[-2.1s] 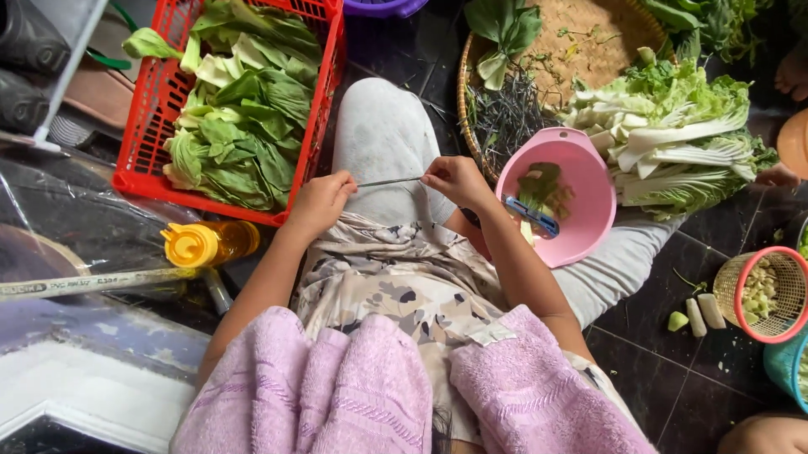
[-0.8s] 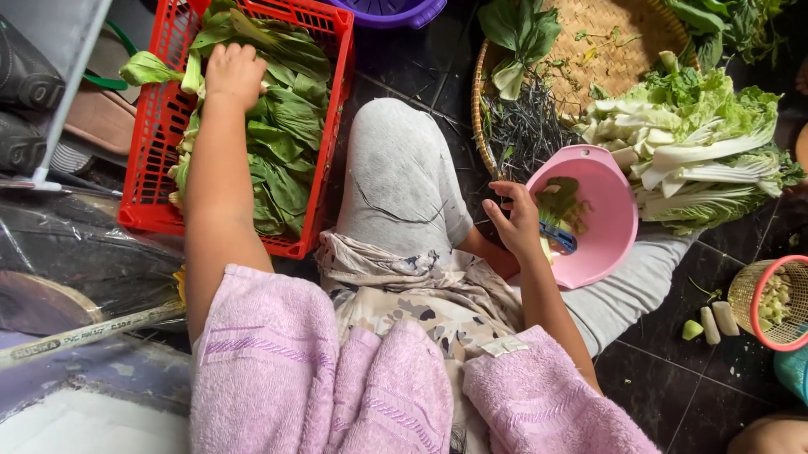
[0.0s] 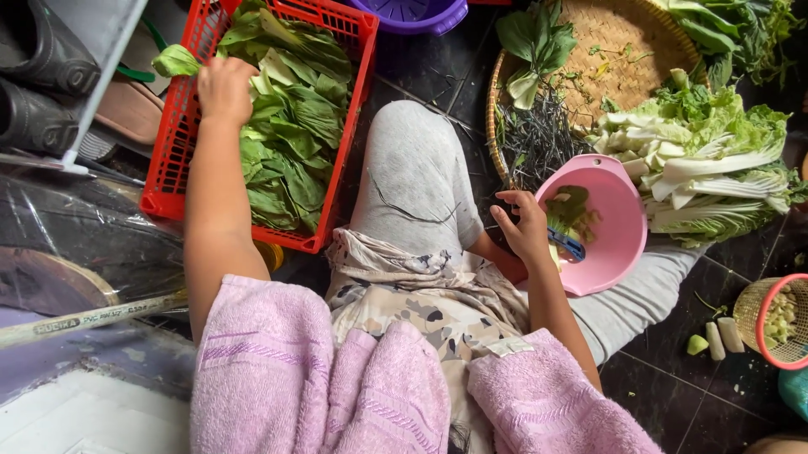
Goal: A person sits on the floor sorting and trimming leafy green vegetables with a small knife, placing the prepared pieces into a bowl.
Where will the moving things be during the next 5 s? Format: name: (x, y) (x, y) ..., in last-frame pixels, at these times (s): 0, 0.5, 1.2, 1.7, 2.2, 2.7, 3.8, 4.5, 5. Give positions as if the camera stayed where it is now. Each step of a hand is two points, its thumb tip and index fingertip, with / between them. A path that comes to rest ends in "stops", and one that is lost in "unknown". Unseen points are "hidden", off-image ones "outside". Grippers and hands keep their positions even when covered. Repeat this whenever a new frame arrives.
bok choy bunch with spread leaves: hidden hidden hidden (271, 96) (238, 45) (401, 133) (400, 173) (412, 176) (421, 176)
left hand: (237, 91)/(255, 71) (252, 102)/(265, 87) (263, 107)/(270, 100) (244, 95)/(246, 80) (242, 83)/(225, 71) (402, 173)/(400, 175) (428, 228)/(406, 208) (403, 215)/(404, 195) (416, 209)/(405, 177)
right hand: (493, 210)/(499, 198) (492, 212)/(499, 200) (493, 212)/(500, 199) (494, 213)/(499, 199) (496, 213)/(500, 199) (416, 215)/(426, 177) (411, 220)/(424, 204) (428, 207)/(421, 197) (423, 200)/(420, 182)

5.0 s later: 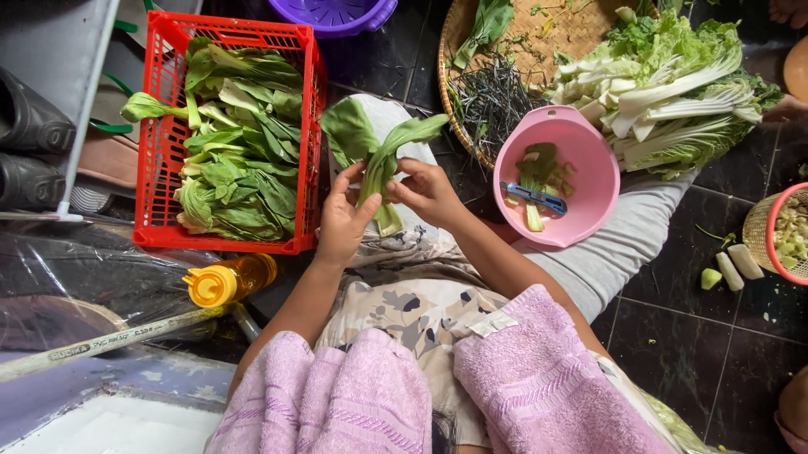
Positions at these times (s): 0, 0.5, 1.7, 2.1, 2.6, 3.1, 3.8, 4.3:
left hand: (379, 194)/(363, 165) (370, 215)/(369, 182) (380, 201)/(378, 202) (389, 197)/(392, 199) (392, 208)/(390, 193) (391, 201)/(388, 203) (386, 195)/(381, 195) (387, 197)/(385, 197)
right hand: (386, 185)/(381, 168) (400, 198)/(405, 200) (405, 189)/(416, 195) (408, 187)/(405, 183) (392, 204)/(392, 196) (389, 197)/(396, 182) (394, 217)/(392, 204) (393, 194)/(393, 191)

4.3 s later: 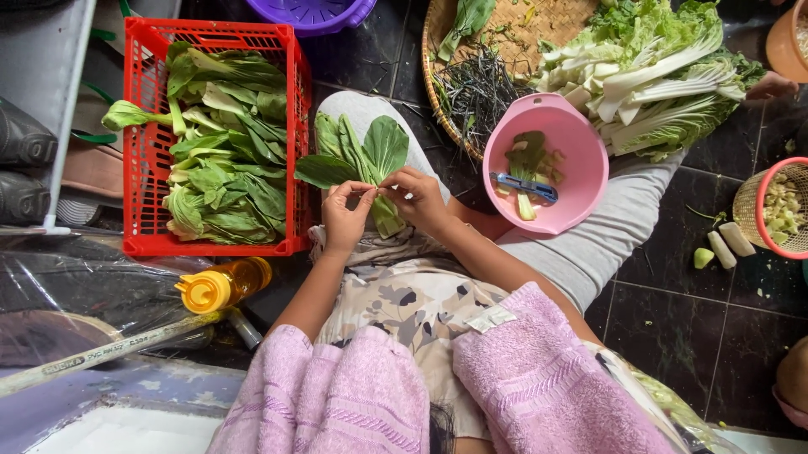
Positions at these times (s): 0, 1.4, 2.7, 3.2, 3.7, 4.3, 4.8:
thin dark twist tie: (377, 189) hidden hidden (358, 201) (367, 200) (367, 203) (373, 205)
left hand: (376, 193)/(373, 193) (371, 215)/(375, 206) (355, 208)/(351, 209) (355, 207)/(350, 205) (366, 205)/(366, 202) (356, 196)/(351, 199) (338, 188)/(327, 185)
right hand: (381, 189)/(381, 186) (376, 213)/(379, 208) (355, 197)/(361, 193) (359, 204)/(367, 200) (368, 198)/(373, 194) (380, 201)/(387, 202) (384, 222)/(389, 207)

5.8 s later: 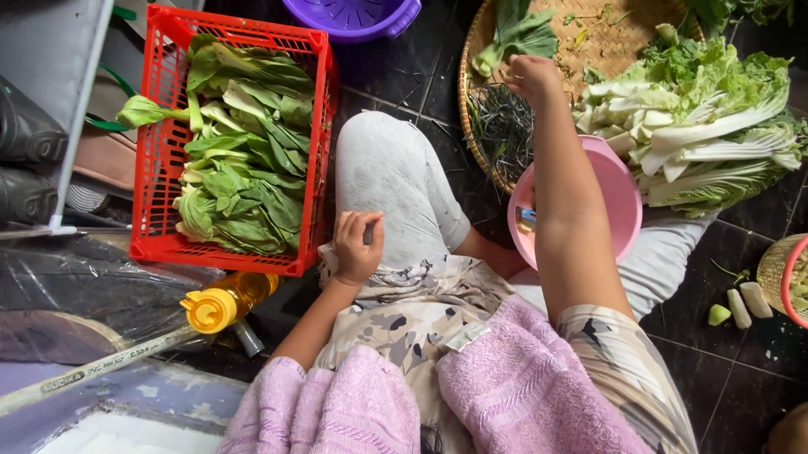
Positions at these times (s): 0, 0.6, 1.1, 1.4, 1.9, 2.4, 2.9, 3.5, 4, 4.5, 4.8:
thin dark twist tie: hidden hidden (378, 186) (349, 207) (365, 213) (384, 199) stops
single wilted bok choy leaf: hidden hidden hidden hidden hidden hidden hidden hidden hidden (231, 104) (220, 82)
left hand: (380, 221)/(380, 214) (376, 219)/(377, 209) (390, 203)/(391, 190) (324, 206)/(324, 205) (180, 132)/(167, 131) (234, 99)/(244, 86) (337, 82)/(292, 49) (240, 110)/(244, 104) (239, 129)/(238, 129) (213, 103)/(217, 98) (192, 69)/(195, 62)
right hand: (512, 55)/(513, 53) (538, 63)/(537, 68) (397, 207)/(398, 207) (395, 223)/(390, 218) (402, 215)/(401, 212) (456, 203)/(455, 197) (459, 203)/(458, 199) (464, 197)/(463, 191) stops

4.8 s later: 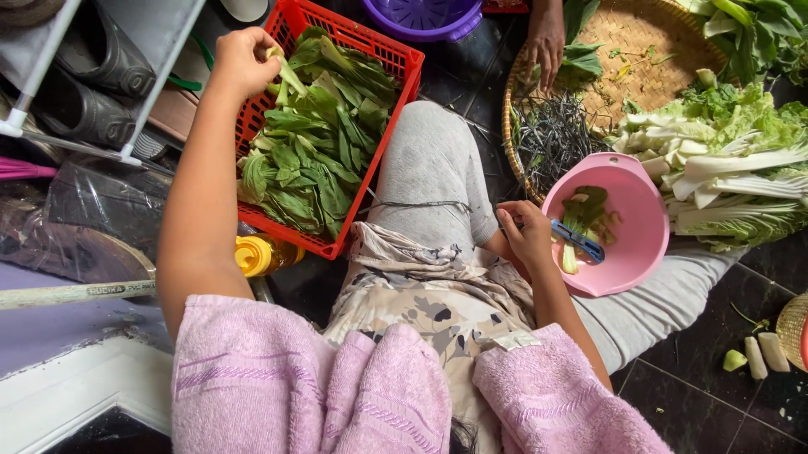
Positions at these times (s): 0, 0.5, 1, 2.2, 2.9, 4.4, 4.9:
single wilted bok choy leaf: (289, 76) (436, 141) (543, 191) (575, 203) stops
blue utility knife: (578, 240) (578, 240) (570, 227) (672, 250) (646, 265) (651, 264) (653, 263)
compact bok choy bunch: hidden hidden hidden hidden hidden (315, 158) (320, 134)
left hand: (272, 58)/(276, 53) (402, 103)/(408, 90) (527, 167)/(531, 161) (387, 75)/(391, 52) (265, 127)/(280, 118) (281, 145)/(291, 140) (269, 141)/(276, 142)
right hand: (499, 213)/(500, 210) (474, 225)/(515, 168) (583, 223)/(591, 216) (663, 269)/(680, 258) (631, 274)/(664, 263) (638, 270)/(666, 262) (640, 269)/(666, 262)

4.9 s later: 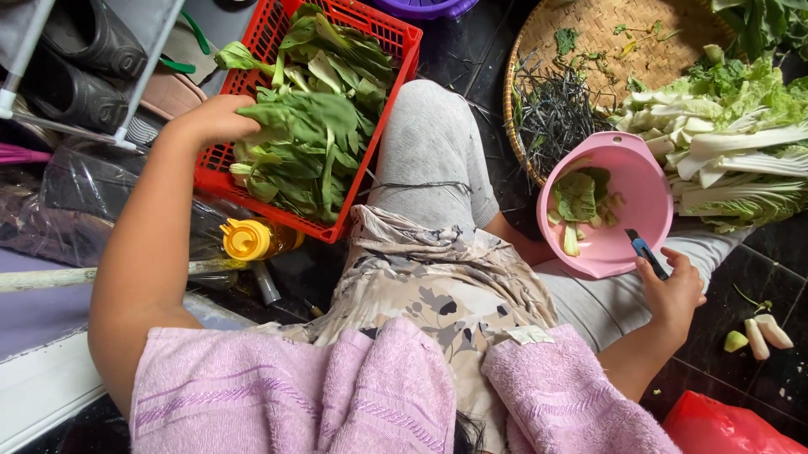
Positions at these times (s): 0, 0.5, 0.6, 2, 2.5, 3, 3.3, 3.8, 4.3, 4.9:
thin dark twist tie: (420, 185) (420, 185) hidden hidden hidden (426, 185) (437, 192) (429, 192) (433, 188) (406, 183)
compact bok choy bunch: (303, 124) (348, 124) (380, 161) (412, 179) (400, 145) (405, 139) (410, 153) stops
left hand: (249, 131)/(258, 132) (352, 164)/(374, 142) (382, 189)/(399, 166) (411, 201)/(419, 198) (386, 166)/(410, 158) (410, 182)/(386, 162) (403, 196)/(386, 164) (402, 188)/(398, 191) (380, 179)/(373, 184) (384, 187)/(382, 186)
right hand: (634, 261)/(661, 253) (469, 210)/(467, 183) (426, 207)/(422, 176) (458, 169)/(452, 165) (414, 194)/(425, 179) (433, 195)/(438, 182) (433, 196)/(437, 191) (434, 202)/(433, 191) (439, 193)/(436, 186) (422, 183)/(425, 174)

